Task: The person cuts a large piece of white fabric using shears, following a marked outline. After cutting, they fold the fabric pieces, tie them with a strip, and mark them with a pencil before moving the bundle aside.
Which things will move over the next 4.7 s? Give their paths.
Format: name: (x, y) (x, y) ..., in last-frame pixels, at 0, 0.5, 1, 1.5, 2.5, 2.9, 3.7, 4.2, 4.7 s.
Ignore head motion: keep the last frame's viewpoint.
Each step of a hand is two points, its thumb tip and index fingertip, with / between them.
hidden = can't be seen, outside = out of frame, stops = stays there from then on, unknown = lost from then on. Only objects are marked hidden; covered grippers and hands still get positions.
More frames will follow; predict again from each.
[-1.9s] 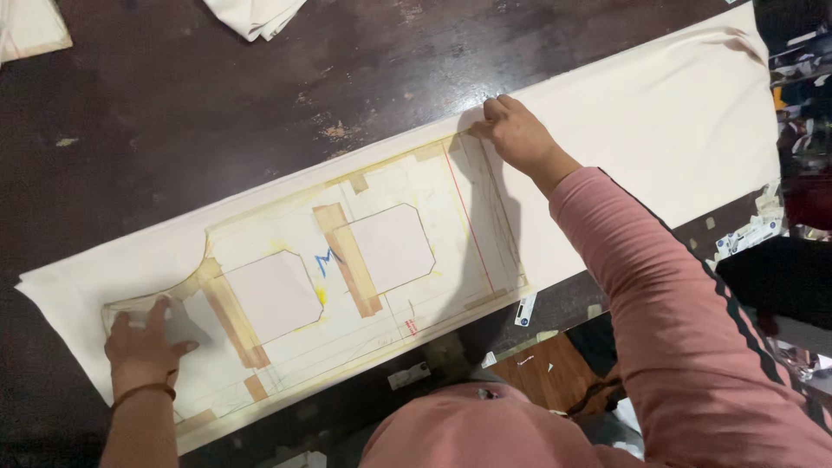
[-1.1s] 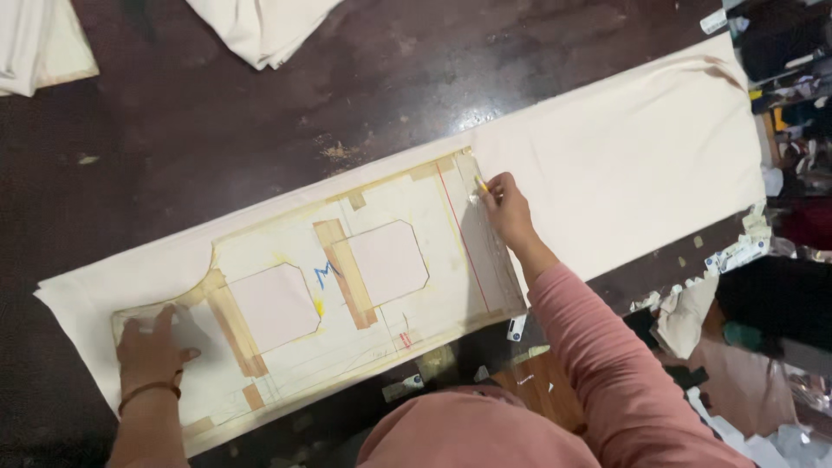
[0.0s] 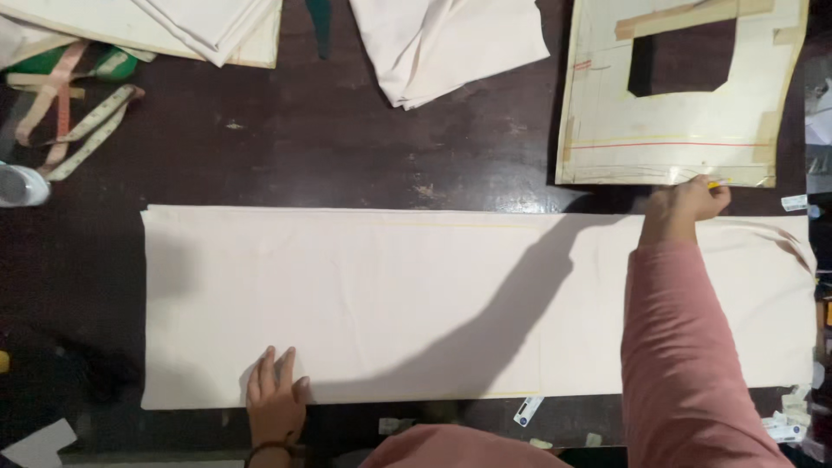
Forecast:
cardboard pattern template: (679, 85) (664, 184) stops
yellow marking pencil: (714, 185) (533, 178) (441, 145) stops
black tailor's shears: (94, 371) (94, 371) (68, 362) (81, 413) outside outside (592, 436) (589, 416) (597, 387)
left hand: (305, 377)/(292, 353) (302, 373)/(291, 350) (111, 345)/(68, 364) (117, 384)/(109, 373) (506, 431)/(516, 399) (537, 383)/(536, 346) stops
right hand: (703, 175)/(721, 180) (528, 182)/(529, 183) (430, 268)/(433, 256) (332, 423)/(334, 414) outside (542, 467)/outside (539, 446)/(545, 459) (540, 428)/(547, 442) (544, 391)/(543, 405)

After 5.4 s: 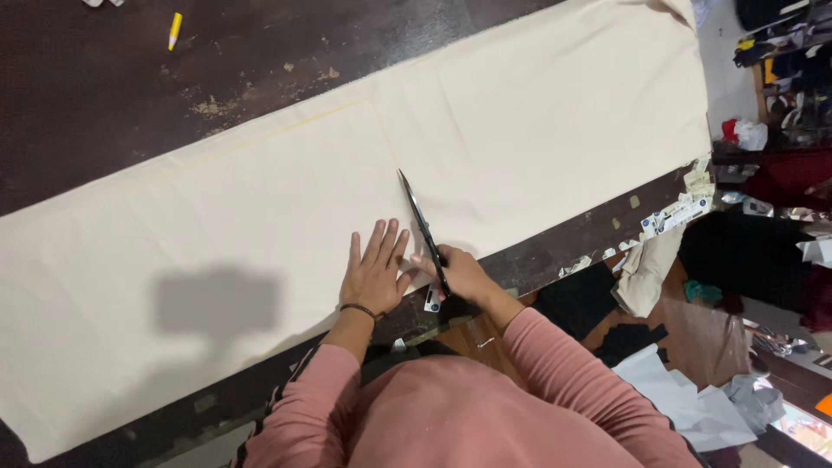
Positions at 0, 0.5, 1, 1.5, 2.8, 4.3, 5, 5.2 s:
black tailor's shears: (426, 235) (412, 203) (400, 176) (392, 155) (479, 268) (423, 299) (396, 313) (386, 315)
left hand: (412, 271)/(407, 231) (415, 269)/(404, 232) (415, 269)/(405, 234) (411, 268)/(405, 230) (421, 272)/(410, 282) (432, 274)/(423, 279) (424, 281)/(421, 287) (434, 286)/(418, 290)
right hand: (407, 259)/(428, 273) (391, 219)/(412, 238) (377, 197)/(403, 216) (370, 174)/(399, 194) (503, 287)/(514, 264) (448, 321)/(463, 297) (419, 333)/(433, 309) (411, 334)/(425, 308)

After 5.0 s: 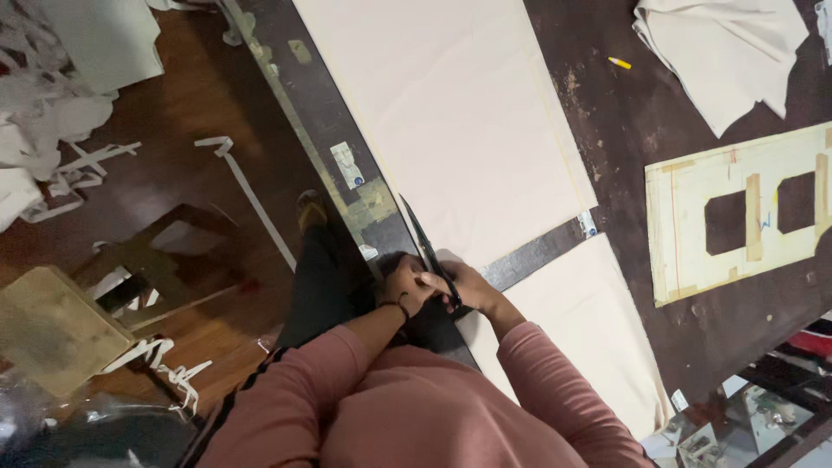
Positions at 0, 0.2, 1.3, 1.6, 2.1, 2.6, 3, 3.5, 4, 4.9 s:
black tailor's shears: (429, 252) (426, 243) (399, 192) (396, 195) (395, 188) (390, 176) (373, 145) (363, 124) (355, 102) (331, 51)
narrow white fabric strip: hidden hidden (401, 214) (388, 214) (390, 206) (390, 205) (395, 218) (395, 218) (390, 204) (389, 194)
left hand: (434, 275)/(420, 272) (435, 284)/(418, 269) (373, 149)/(367, 151) (373, 158)/(370, 155) (377, 157)/(372, 157) (374, 156)/(371, 155) (372, 158)/(368, 155) (365, 156)/(369, 156) (364, 152)/(371, 157) (372, 159)/(372, 159)
right hand: (418, 278)/(431, 287) (415, 270)/(432, 279) (376, 209)/(393, 229) (382, 216)/(401, 230) (385, 211)/(400, 230) (373, 194)/(392, 212) (350, 164)/(375, 186) (346, 147)/(367, 166) (337, 122)/(361, 148) (314, 63)/(339, 95)

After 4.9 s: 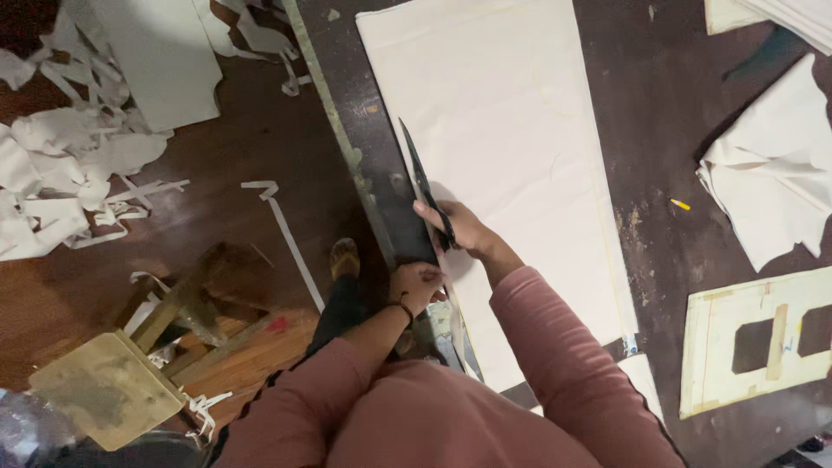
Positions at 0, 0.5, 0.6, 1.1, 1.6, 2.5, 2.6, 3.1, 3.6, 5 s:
black tailor's shears: (426, 190) (413, 165) (412, 160) (405, 128) (396, 108) (427, 174) (448, 213) (420, 199) (344, 136) (333, 35)
narrow white fabric strip: (449, 296) (447, 288) (448, 288) (450, 296) (456, 302) (402, 194) (396, 192) outside outside outside
left hand: (444, 275)/(441, 269) (442, 276)/(439, 270) (445, 277)/(442, 270) (447, 277)/(442, 273) (448, 278)/(445, 275) (396, 249)/(392, 260) (384, 236)/(382, 243) outside outside (377, 16)/(374, 9)
right hand: (412, 204)/(426, 225) (398, 183)/(419, 202) (395, 178)/(415, 199) (392, 141)/(411, 169) (377, 121)/(401, 150) (414, 201)/(429, 224) (430, 235)/(443, 255) (386, 211)/(398, 236) (315, 120)/(320, 160) (307, 3)/(287, 38)

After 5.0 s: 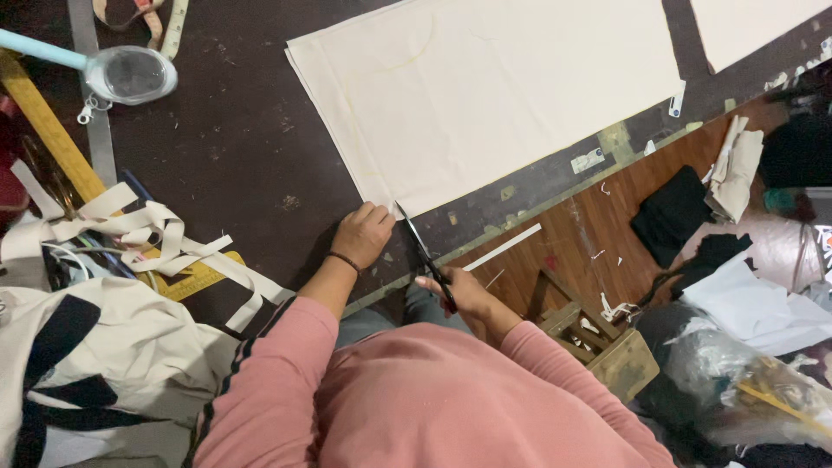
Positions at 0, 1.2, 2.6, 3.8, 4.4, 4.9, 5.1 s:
black tailor's shears: (428, 260) (351, 231) (350, 229) (394, 248) (424, 243) (433, 237) (432, 229)
left hand: (388, 224)/(385, 227) (375, 200)/(392, 200) (378, 201)/(389, 201) (378, 207)/(390, 205) (372, 218)/(385, 214) stops
right hand: (415, 281)/(436, 292) (331, 227)/(312, 250) (334, 224)/(318, 238) (377, 253)/(377, 277) (412, 262)/(425, 278) (428, 257)/(449, 271) (428, 247)/(452, 259)

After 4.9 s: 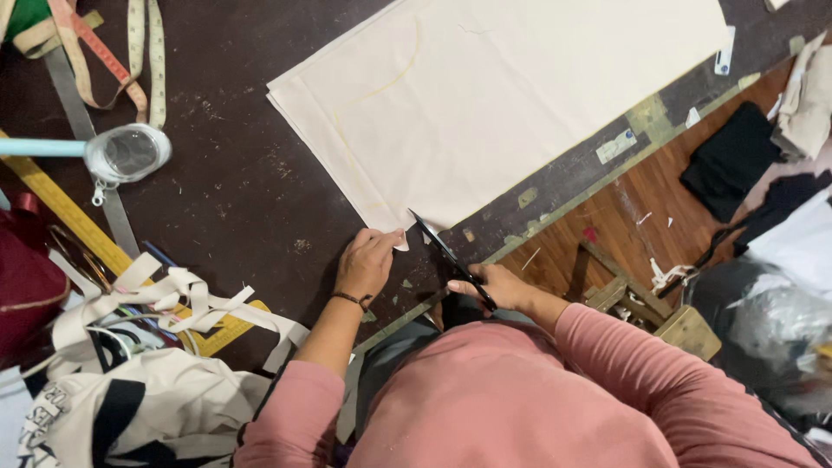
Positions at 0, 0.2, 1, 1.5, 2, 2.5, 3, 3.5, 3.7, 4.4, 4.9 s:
black tailor's shears: (452, 261) (451, 252) (445, 221) (437, 208) (424, 201) (422, 219) (380, 254) (369, 260) (367, 253) (365, 230) (358, 213)
left hand: (389, 249)/(399, 244) (391, 248)/(400, 244) (391, 251)/(400, 242) (390, 252)/(398, 247) (389, 254)/(395, 249) (375, 253)/(371, 237) (356, 204)/(344, 200) (342, 208)/(325, 177) (345, 213)/(335, 172) stops
right hand: (448, 285)/(473, 294) (449, 274)/(476, 279) (453, 253)/(484, 243) (443, 235)/(467, 218) (446, 227)/(467, 207) (425, 248)/(450, 237) (367, 275)/(383, 293) (348, 281)/(367, 297) (344, 273)/(365, 290) (347, 250)/(367, 267) (339, 234)/(361, 252)

